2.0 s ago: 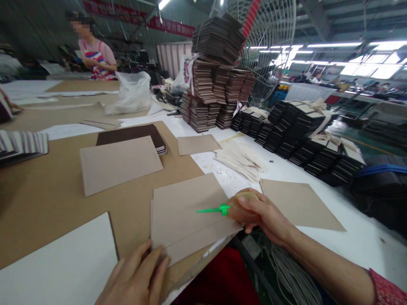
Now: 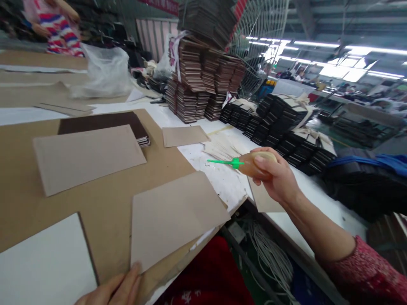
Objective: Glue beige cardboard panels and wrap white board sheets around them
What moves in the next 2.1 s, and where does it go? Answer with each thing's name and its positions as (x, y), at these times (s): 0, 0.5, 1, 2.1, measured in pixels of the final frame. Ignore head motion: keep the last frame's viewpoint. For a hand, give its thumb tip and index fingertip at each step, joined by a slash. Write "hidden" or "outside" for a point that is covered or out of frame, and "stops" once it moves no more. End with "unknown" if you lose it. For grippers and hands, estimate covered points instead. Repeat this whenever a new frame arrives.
glue bottle with green nozzle: (254, 164) (203, 201) (170, 226) (158, 191)
thin stack of beige cardboard panels: hidden (171, 217) (158, 217) (158, 217)
right hand: (254, 159)/(252, 154) (196, 206)/(198, 186) (163, 239)/(165, 212) (150, 197)/(155, 183)

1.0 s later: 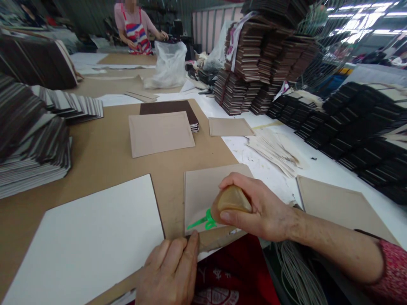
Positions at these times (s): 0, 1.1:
glue bottle with green nozzle: (228, 206) (215, 172)
right hand: (223, 215)/(222, 193) (210, 176)/(212, 165)

